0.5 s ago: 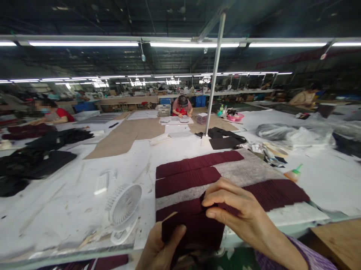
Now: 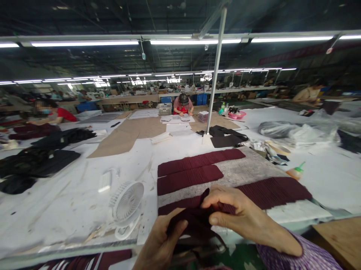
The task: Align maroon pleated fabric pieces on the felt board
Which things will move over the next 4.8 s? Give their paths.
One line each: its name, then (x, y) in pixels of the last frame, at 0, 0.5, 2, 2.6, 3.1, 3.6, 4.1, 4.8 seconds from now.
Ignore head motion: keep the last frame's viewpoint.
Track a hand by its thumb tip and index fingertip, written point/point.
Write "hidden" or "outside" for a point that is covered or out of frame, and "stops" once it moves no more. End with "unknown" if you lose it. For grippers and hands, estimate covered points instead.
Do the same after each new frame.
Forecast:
maroon fabric piece: (199, 220) (197, 214) (242, 184) (217, 169) stops
left hand: (188, 216)/(191, 210) (188, 212)/(190, 204) (179, 200)/(168, 201) (178, 201)/(168, 199) stops
right hand: (205, 215)/(204, 213) (205, 207)/(218, 217) (238, 177)/(242, 179) (211, 164)/(211, 164) (210, 166)/(210, 165) (210, 166)/(209, 165) (209, 165)/(207, 162) (208, 166)/(206, 165)

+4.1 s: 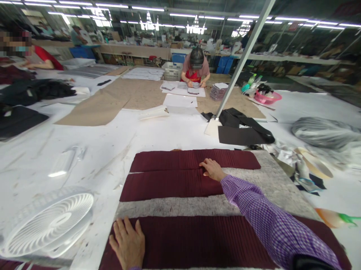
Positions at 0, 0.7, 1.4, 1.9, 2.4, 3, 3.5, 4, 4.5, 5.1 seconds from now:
right hand: (202, 173)/(200, 167) (200, 174)/(198, 170) (207, 172)/(207, 167) (215, 174)/(215, 171) stops

